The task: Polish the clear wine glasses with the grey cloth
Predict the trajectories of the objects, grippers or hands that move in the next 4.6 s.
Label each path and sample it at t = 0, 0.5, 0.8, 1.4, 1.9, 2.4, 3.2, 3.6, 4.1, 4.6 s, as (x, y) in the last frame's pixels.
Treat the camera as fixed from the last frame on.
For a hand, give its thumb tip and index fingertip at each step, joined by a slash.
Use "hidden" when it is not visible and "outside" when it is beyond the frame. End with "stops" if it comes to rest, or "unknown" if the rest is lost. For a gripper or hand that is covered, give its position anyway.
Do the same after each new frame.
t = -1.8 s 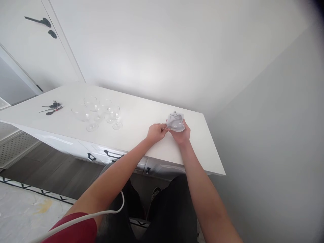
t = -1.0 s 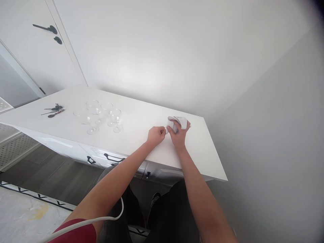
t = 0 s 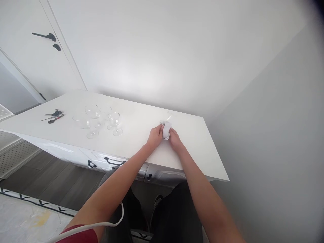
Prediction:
grey cloth: (167, 130) (166, 130) (174, 131) (168, 131) (166, 131) (169, 136) (171, 134) (169, 134) (182, 131) (172, 128)
clear wine glass: (166, 124) (166, 124) (177, 120) (167, 122) (165, 122) (166, 123) (166, 123) (163, 119) (166, 120) (166, 121)
left hand: (163, 127)/(163, 133) (162, 131)/(161, 136) (163, 128)/(161, 128) (166, 120)/(171, 118) (164, 119)/(169, 118) (161, 118)/(170, 119) (160, 118)/(167, 116) (163, 122)/(163, 114) (164, 122)/(162, 112) (169, 125)/(166, 116)
right hand: (170, 125)/(165, 125) (166, 130)/(166, 129) (175, 124)/(172, 126) (168, 128)/(167, 129) (167, 127)/(166, 127) (167, 128)/(164, 134) (178, 123)/(174, 125) (174, 123)/(169, 124) (194, 127)/(185, 127) (176, 123)/(173, 121)

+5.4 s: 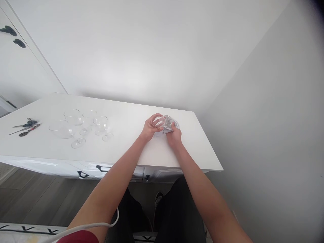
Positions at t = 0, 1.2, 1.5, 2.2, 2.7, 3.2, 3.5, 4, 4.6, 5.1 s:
grey cloth: (169, 125) (169, 128) (167, 134) (158, 132) (169, 134) (171, 142) (165, 143) (161, 145) (168, 151) (160, 150)
clear wine glass: (160, 122) (162, 124) (160, 121) (159, 121) (172, 122) (179, 123) stops
clear wine glass: (103, 126) (103, 126) (103, 126) (103, 126) (103, 126) (103, 126) (103, 126) (103, 126) (135, 141) (144, 142)
left hand: (165, 129)/(162, 118) (167, 130)/(164, 119) (161, 123)/(157, 114) (163, 123)/(159, 115) (156, 119)/(154, 125) (153, 136)/(151, 142) (117, 140)/(117, 143) (93, 129)/(103, 126) (149, 143)/(139, 139) (156, 145)/(147, 145)
right hand: (173, 121)/(169, 119) (171, 122)/(171, 123) (172, 123)/(172, 128) (157, 134)/(156, 130) (167, 137)/(167, 133) (172, 137)/(173, 131) (172, 136)/(170, 135) (167, 141)/(163, 134) (173, 135)/(176, 142) (171, 139)/(171, 132)

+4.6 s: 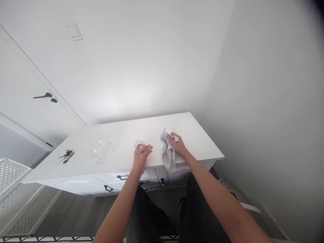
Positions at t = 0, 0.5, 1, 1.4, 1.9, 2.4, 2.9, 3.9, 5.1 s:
grey cloth: (168, 150) (162, 151) (160, 163) (163, 149) (164, 147) (160, 143) (158, 142) (163, 143) (162, 142)
clear wine glass: (140, 147) (147, 146) (157, 142) (142, 137) (144, 137) (149, 139) (152, 139) (157, 142) (156, 142)
left hand: (151, 147)/(144, 146) (156, 147)/(150, 148) (165, 151)/(160, 148) (146, 138)/(141, 138) (147, 139)/(143, 134) (153, 141)/(150, 137) (157, 144)/(154, 139) (157, 143)/(156, 141) (158, 142)/(157, 143)
right hand: (168, 136)/(173, 141) (167, 140)/(168, 134) (165, 150)/(160, 148) (167, 138)/(167, 140) (167, 136)/(166, 139) (161, 145)/(160, 136) (162, 147)/(157, 133) (167, 147)/(161, 135) (167, 149)/(160, 137)

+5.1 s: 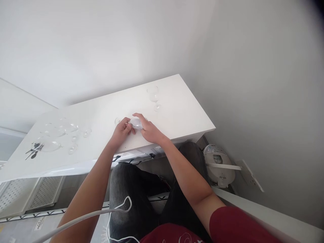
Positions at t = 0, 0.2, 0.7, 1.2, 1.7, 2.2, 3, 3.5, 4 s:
grey cloth: (136, 123) (142, 123) (142, 125) (144, 126) (144, 122) (131, 119) (116, 124) (118, 128) (118, 125)
clear wine glass: (130, 123) (135, 124) (133, 125) (135, 125) (125, 118) (126, 120) (122, 124) (121, 122) (122, 119)
left hand: (132, 124)/(134, 124) (133, 124)/(135, 125) (131, 123)/(134, 125) (132, 123)/(134, 125) (121, 119)/(126, 119) (123, 122)/(130, 125) (130, 127)/(131, 135) (129, 129)/(130, 138) (127, 125)/(128, 131)
right hand: (145, 131)/(134, 116) (149, 127)/(139, 118) (147, 128)/(137, 115) (150, 127)/(142, 119) (145, 120)/(143, 114) (126, 134)/(123, 132) (110, 118)/(116, 112) (112, 129)/(114, 112) (114, 125)/(117, 112)

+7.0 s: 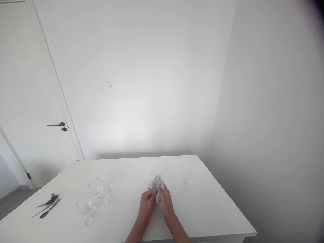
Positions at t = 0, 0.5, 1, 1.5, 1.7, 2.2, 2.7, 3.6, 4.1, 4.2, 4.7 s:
grey cloth: (157, 187) (157, 190) (160, 194) (162, 199) (160, 188) (158, 189) (162, 187) (164, 187) (170, 192) (167, 191) (155, 195)
clear wine glass: (155, 184) (154, 184) (158, 187) (156, 188) (152, 185) (150, 184) (146, 179) (153, 180) (154, 182) (153, 179) (156, 183)
left hand: (157, 190)/(156, 201) (156, 193)/(155, 200) (159, 192)/(158, 198) (156, 184)/(159, 179) (155, 183)/(155, 178) (153, 183)/(152, 175) (148, 182)/(145, 174) (150, 185)/(148, 173) (150, 184)/(148, 171) (149, 182)/(146, 171) (156, 185)/(152, 173)
right hand: (159, 186)/(156, 181) (157, 192)/(153, 188) (160, 192)/(157, 190) (161, 190)/(157, 196) (156, 193)/(159, 196) (157, 189)/(161, 194) (165, 181)/(161, 179) (169, 181)/(164, 181) (171, 182)/(169, 188) (164, 188)/(164, 191) (152, 201)/(151, 189)

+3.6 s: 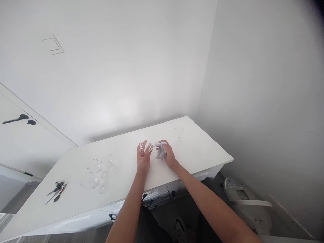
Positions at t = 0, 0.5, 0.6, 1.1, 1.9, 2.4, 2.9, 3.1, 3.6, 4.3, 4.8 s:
grey cloth: (160, 150) (167, 151) (164, 152) (155, 157) (172, 151) (174, 145) (173, 146) (176, 149) (175, 154) (175, 163) (173, 166)
clear wine glass: (148, 147) (150, 148) (149, 146) (152, 148) (171, 137) (174, 131) stops
clear wine glass: (93, 183) (93, 183) (93, 183) (93, 183) (93, 183) (93, 183) (93, 183) (93, 183) (93, 183) (94, 182) (141, 163)
left hand: (147, 151)/(144, 142) (146, 151)/(143, 141) (146, 149)/(140, 141) (153, 150)/(147, 141) (149, 147)/(149, 156) (159, 158)/(149, 164) (160, 158)/(150, 165) (159, 161)/(151, 171) (91, 195)/(93, 200) (84, 189)/(92, 179) (143, 161)/(140, 154)
right hand: (164, 144)/(160, 145) (166, 144)/(165, 149) (160, 150)/(161, 152) (152, 162)/(150, 154) (170, 153)/(169, 145) (172, 148)/(171, 140) (173, 148)/(171, 139) (175, 152)/(173, 142) (175, 155)/(172, 153) (185, 157)/(180, 154) (183, 157)/(177, 155)

